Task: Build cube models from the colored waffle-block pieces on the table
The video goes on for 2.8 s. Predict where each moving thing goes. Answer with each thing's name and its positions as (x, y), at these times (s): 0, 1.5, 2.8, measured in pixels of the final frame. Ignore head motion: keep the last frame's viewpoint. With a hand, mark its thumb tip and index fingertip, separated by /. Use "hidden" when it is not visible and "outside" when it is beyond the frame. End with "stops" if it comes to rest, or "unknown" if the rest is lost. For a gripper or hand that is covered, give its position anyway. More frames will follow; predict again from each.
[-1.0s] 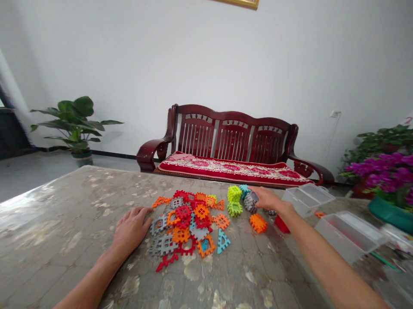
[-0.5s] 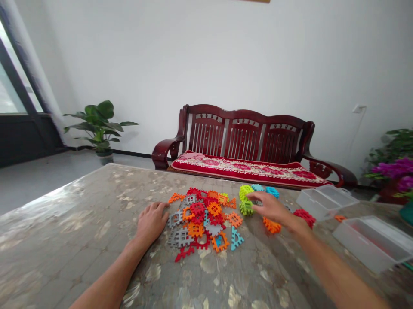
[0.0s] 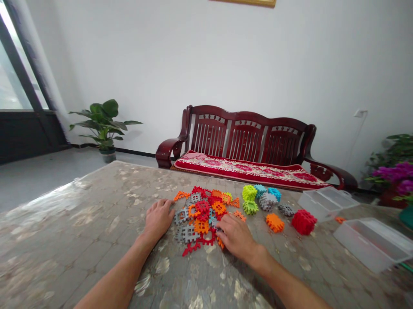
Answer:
flat gray waffle-block piece: (215, 223) (245, 223) (267, 198)
right hand: (220, 233)/(217, 232) (254, 228)/(246, 216) (273, 200)/(266, 188)

